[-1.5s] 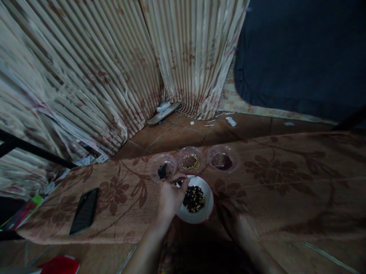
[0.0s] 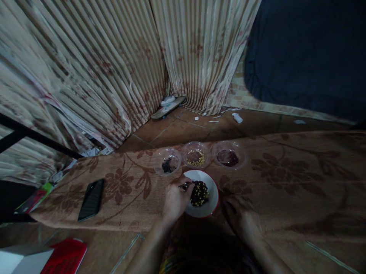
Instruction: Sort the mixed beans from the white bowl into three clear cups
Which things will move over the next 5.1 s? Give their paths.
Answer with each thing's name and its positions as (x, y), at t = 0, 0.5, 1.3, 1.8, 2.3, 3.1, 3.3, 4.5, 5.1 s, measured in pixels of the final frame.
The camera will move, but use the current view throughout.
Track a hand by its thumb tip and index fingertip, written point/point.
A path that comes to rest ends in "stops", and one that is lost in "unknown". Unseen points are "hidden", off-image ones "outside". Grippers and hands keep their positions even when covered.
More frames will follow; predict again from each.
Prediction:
metal tweezers: (184, 185) (186, 185) (185, 185) (184, 182) (214, 151) (187, 183) (188, 185) (190, 187) (190, 188)
left hand: (193, 185)/(194, 186) (193, 184)/(195, 185) (193, 185)/(194, 186) (192, 181)/(194, 184) (220, 151)/(221, 153) (195, 184)/(197, 184) (197, 185)/(199, 185) (198, 186)/(201, 188) (198, 186)/(201, 189)

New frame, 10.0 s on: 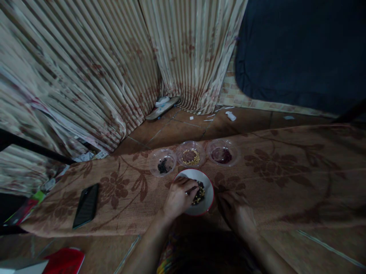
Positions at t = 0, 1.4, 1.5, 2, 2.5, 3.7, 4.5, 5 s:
metal tweezers: (188, 192) (188, 191) (187, 191) (187, 188) (187, 188) (207, 148) (182, 184) (169, 196)
left hand: (197, 188)/(199, 190) (197, 188)/(198, 189) (196, 188)/(197, 189) (196, 186)/(197, 188) (197, 186)/(198, 188) (214, 150)/(215, 151) (187, 183)/(190, 182) (176, 193)/(184, 190)

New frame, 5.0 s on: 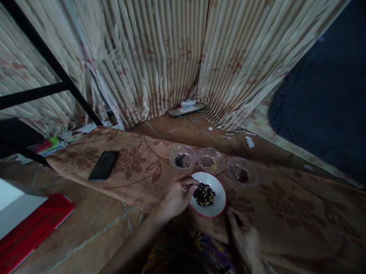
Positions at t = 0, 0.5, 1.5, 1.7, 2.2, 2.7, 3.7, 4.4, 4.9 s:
metal tweezers: (188, 186) (193, 184) (195, 187) (194, 188) (193, 188) (173, 162) (186, 182) (191, 182) (192, 182)
left hand: (196, 187)/(202, 187) (199, 185)/(202, 185) (201, 188)/(204, 186) (200, 189)/(203, 187) (200, 188)/(203, 186) (182, 161)/(182, 160) (196, 183)/(199, 185) stops

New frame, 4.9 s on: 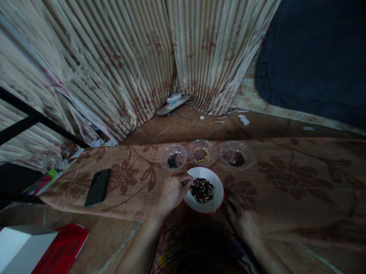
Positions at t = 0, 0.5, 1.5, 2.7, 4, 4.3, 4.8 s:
metal tweezers: (185, 182) (186, 182) (197, 164) (186, 182) stops
left hand: (192, 182)/(195, 182) (192, 182)/(196, 183) (208, 164)/(212, 163) (193, 183)/(198, 182) stops

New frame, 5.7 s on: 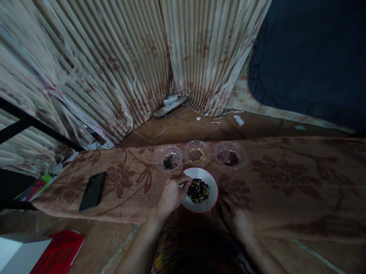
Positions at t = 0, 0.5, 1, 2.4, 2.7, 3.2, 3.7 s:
metal tweezers: (183, 183) (181, 181) (220, 150) (182, 184) (182, 184) (178, 182) (218, 150)
left hand: (190, 182)/(195, 183) (189, 180)/(193, 181) (224, 151)/(231, 151) (188, 183)/(192, 182) (189, 183)/(192, 183) (187, 180)/(189, 179) (223, 152)/(229, 151)

